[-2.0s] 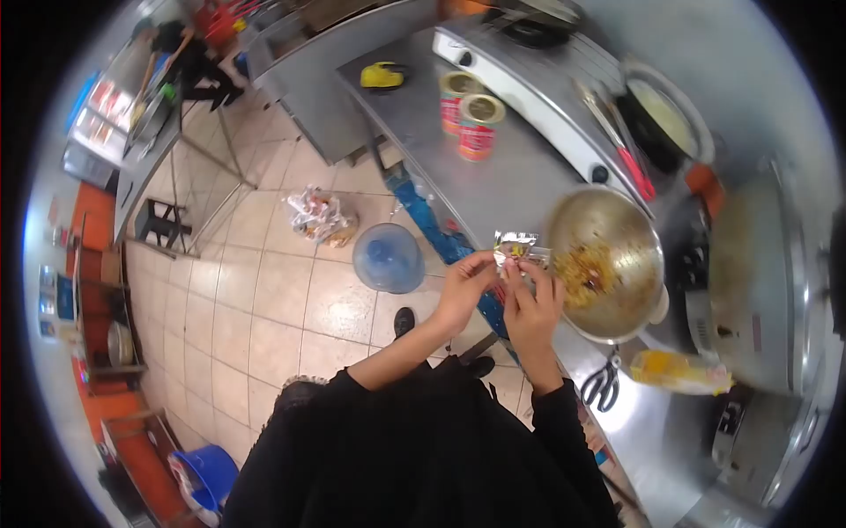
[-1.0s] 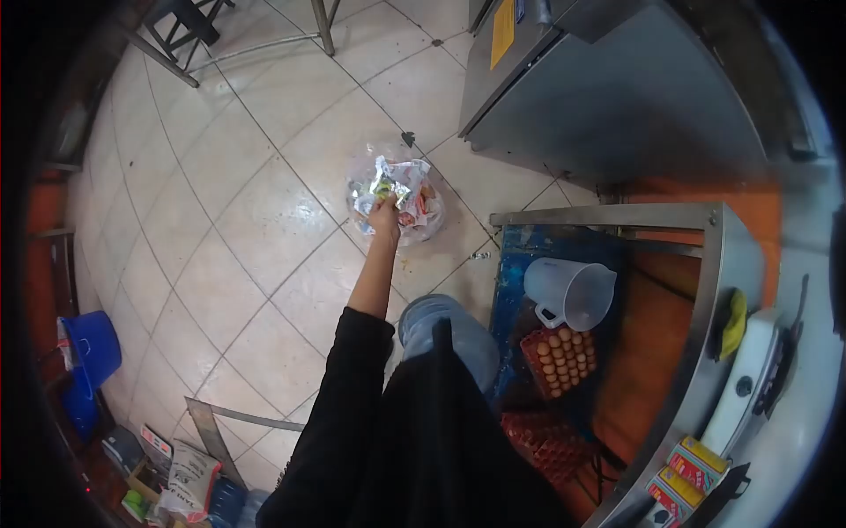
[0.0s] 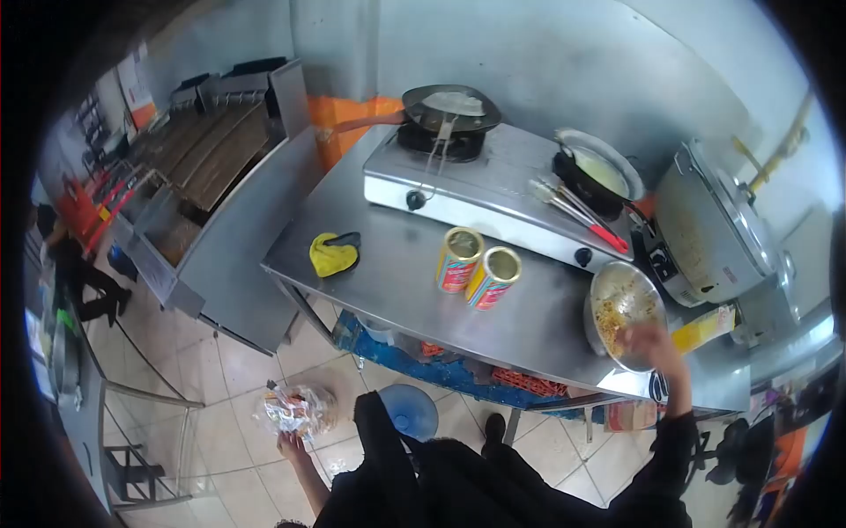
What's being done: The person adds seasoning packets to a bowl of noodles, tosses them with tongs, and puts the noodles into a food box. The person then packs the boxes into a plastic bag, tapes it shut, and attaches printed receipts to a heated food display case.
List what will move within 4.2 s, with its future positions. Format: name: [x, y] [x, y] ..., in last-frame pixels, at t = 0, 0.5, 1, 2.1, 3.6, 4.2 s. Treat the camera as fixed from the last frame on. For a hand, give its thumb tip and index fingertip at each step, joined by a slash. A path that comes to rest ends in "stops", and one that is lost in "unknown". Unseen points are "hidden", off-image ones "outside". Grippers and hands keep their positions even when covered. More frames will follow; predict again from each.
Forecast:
large steel mixing bowl: [625, 314] [625, 314] [627, 320] [616, 324] [627, 329] [623, 331]
metal tongs with red handles: [582, 216] [582, 216] [582, 216] [642, 344] [665, 331] [669, 354]
left hand: [274, 432]/[279, 429] [443, 316]/[437, 309] [590, 339]/[581, 337] [578, 342]/[566, 326] [591, 347]/[582, 332] [586, 355]/[577, 336]
right hand: [625, 337]/[620, 340] [634, 245]/[634, 240] [649, 278]/[649, 267] [665, 359]/[671, 352] [678, 366]/[685, 364] [682, 379]/[690, 374]

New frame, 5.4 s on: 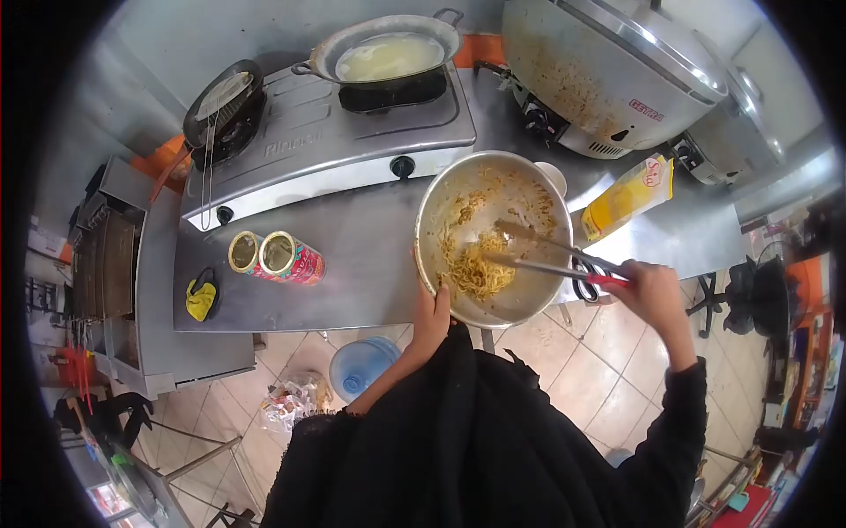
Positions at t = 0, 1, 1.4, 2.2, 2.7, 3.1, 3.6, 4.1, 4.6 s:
seasoned yellow noodles: [480, 267] [488, 242] [489, 214] [500, 245] [497, 241] [502, 235] [495, 249] [492, 235] [494, 219]
metal tongs with red handles: [558, 260] [558, 251] [548, 238] [568, 254] [560, 269] [572, 244] [569, 255] [558, 256] [565, 248]
right hand: [608, 290]/[623, 280] [597, 276]/[608, 268] [579, 264]/[594, 262] [597, 274]/[609, 269] [601, 292]/[610, 278] [604, 274]/[618, 271] [601, 279]/[619, 278] [589, 285]/[603, 278] [593, 280]/[610, 275]

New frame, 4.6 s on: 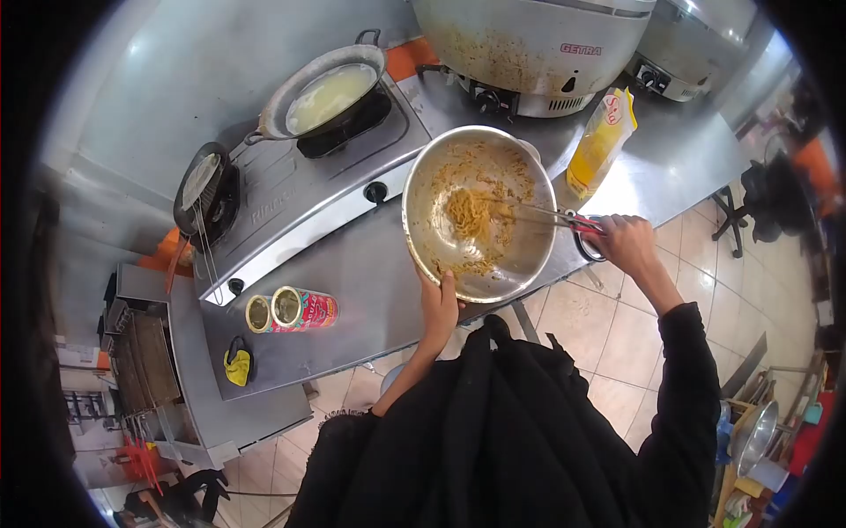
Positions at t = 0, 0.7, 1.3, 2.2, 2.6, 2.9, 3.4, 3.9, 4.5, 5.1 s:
large steel mixing bowl: [478, 215] [469, 212] [474, 213] [469, 211] [467, 218] [458, 225] [453, 231] [446, 236] [439, 245] [437, 248]
seasoned yellow noodles: [471, 213] [483, 221] [478, 215] [467, 216] [476, 237] [472, 244] [461, 251] [449, 255] [455, 262] [454, 264]
metal tongs with red handles: [550, 216] [566, 232] [548, 224] [539, 223] [544, 235] [553, 243] [532, 249] [526, 257] [351, 76] [318, 101]
left hand: [446, 273]/[424, 254] [438, 271]/[413, 252] [442, 273]/[418, 253] [436, 270]/[408, 248] [431, 276]/[402, 255] [422, 281]/[397, 262] [423, 291]/[394, 269] [418, 296]/[397, 276] [411, 308]/[396, 292] [409, 306]/[417, 295]
right hand: [589, 239]/[605, 228] [607, 248]/[627, 238] [580, 243]/[601, 232] [572, 241]/[591, 232] [580, 253]/[601, 243] [588, 258]/[612, 248] [575, 258]/[593, 246] [573, 263]/[591, 249] [450, 71]/[485, 60] [356, 81]/[392, 70]

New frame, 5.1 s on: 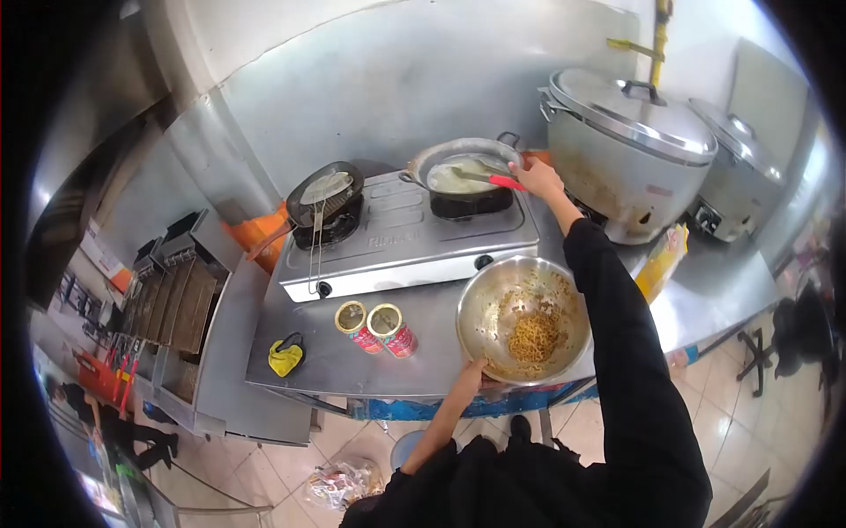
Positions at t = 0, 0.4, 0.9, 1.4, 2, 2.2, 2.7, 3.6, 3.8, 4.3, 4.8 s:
large steel mixing bowl: [524, 321] [604, 357] [722, 438] [761, 476] hidden hidden hidden hidden hidden hidden hidden
seasoned yellow noodles: [533, 337] [605, 374] [715, 451] [757, 475] hidden hidden hidden hidden hidden hidden hidden
metal tongs with red handles: [489, 174] [521, 187] hidden hidden hidden hidden hidden hidden hidden hidden hidden
left hand: [487, 360]/[492, 356] [543, 376]/[538, 355] [706, 420]/[707, 404] [771, 449]/[777, 436] unknown
right hand: [510, 172]/[532, 173] [671, 375]/[667, 360] [736, 466]/[727, 470] [748, 511]/[740, 514] unknown

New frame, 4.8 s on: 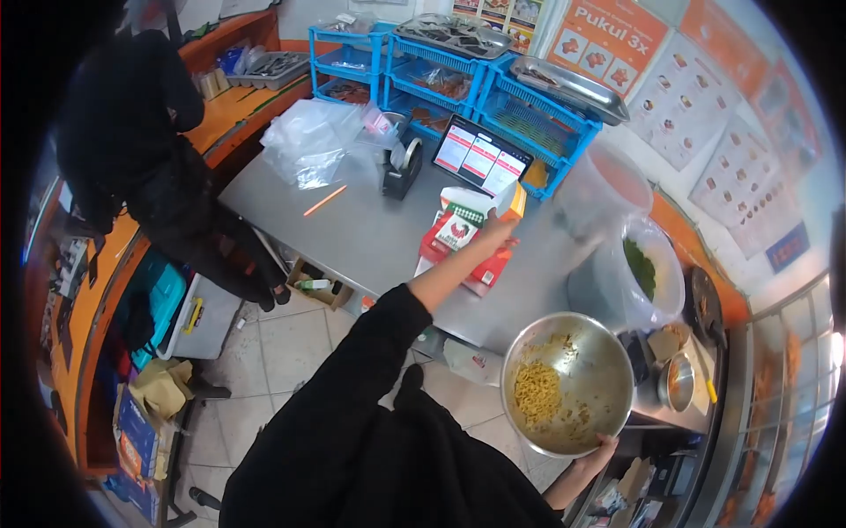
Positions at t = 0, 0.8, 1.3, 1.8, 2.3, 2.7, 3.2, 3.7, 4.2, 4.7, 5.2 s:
large steel mixing bowl: [567, 384] [580, 338] [563, 259] [546, 235] [542, 228] [542, 226] [544, 224] [551, 223] [557, 241] [557, 249] [560, 253]
seasoned yellow noodles: [537, 393] [554, 332] [527, 250] [514, 227] [502, 218] [499, 216] [499, 214] [478, 223] [492, 261] [487, 255] [454, 233]
white, green and orange food box: [473, 218] [478, 211] [470, 215] [479, 220] [486, 233] [487, 232] [487, 233] [492, 246] [489, 239] [485, 234] [458, 208]
left hand: [518, 217]/[497, 208] [451, 265]/[449, 257] [457, 281]/[463, 271] [480, 243]/[479, 232] [484, 255]/[483, 244] [485, 253]/[484, 239] [486, 251]/[485, 238] [487, 257]/[487, 243] [477, 248]/[483, 244] [473, 238]/[479, 238] [459, 197]/[459, 189]
right hand: [598, 434]/[607, 423] [615, 391]/[629, 385] [583, 298]/[608, 283] [563, 263]/[579, 236] [553, 255]/[556, 231] [556, 254]/[559, 227] [560, 253]/[555, 246] [571, 250]/[563, 241] [585, 279]/[583, 262] [601, 280]/[597, 266] [588, 284]/[601, 285]

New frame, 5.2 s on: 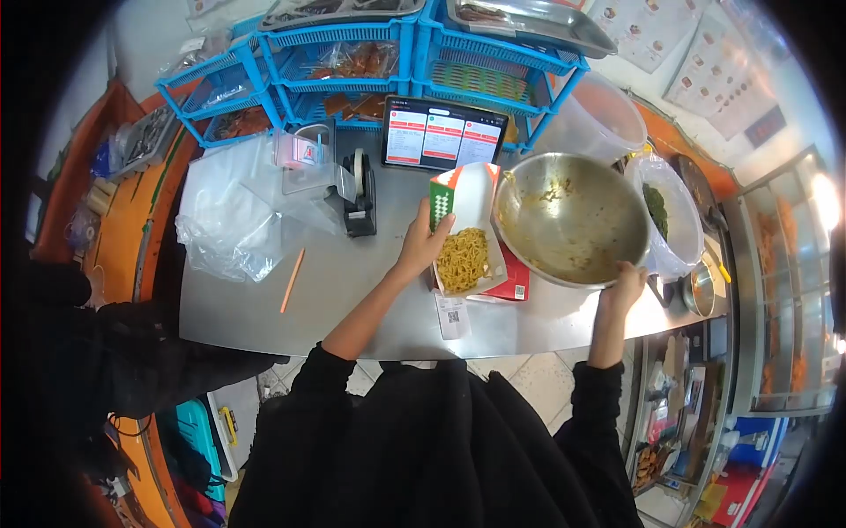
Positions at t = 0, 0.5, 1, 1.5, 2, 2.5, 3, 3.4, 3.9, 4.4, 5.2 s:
large steel mixing bowl: [571, 219] [545, 196] stops
white, green and orange food box: [465, 246] [468, 243] [470, 247] [476, 258] [479, 266] [480, 274] [486, 269] [489, 259] stops
clear plastic bag: [267, 219] [267, 219] [267, 219] [267, 219] [267, 219] [267, 219] [267, 219] [267, 219] [263, 226] [255, 234] [390, 321]
left hand: [451, 216]/[441, 200] [441, 212]/[449, 172] [439, 218]/[453, 182] [433, 285]/[460, 263] [461, 277]/[440, 253] [468, 295]/[465, 284] [471, 298]/[457, 276] [436, 269]/[429, 262] [289, 214]/[290, 190] [268, 224]/[268, 213] [366, 319]/[376, 329]
right hand: [620, 263]/[632, 257] [584, 235]/[591, 235] [531, 227]/[557, 200] [525, 280]/[509, 273] [514, 277]/[502, 277] [498, 298]/[483, 301] [504, 295]/[531, 282] [508, 299]/[514, 287] [382, 281]/[383, 272] [314, 248]/[318, 240] [399, 347]/[425, 348]

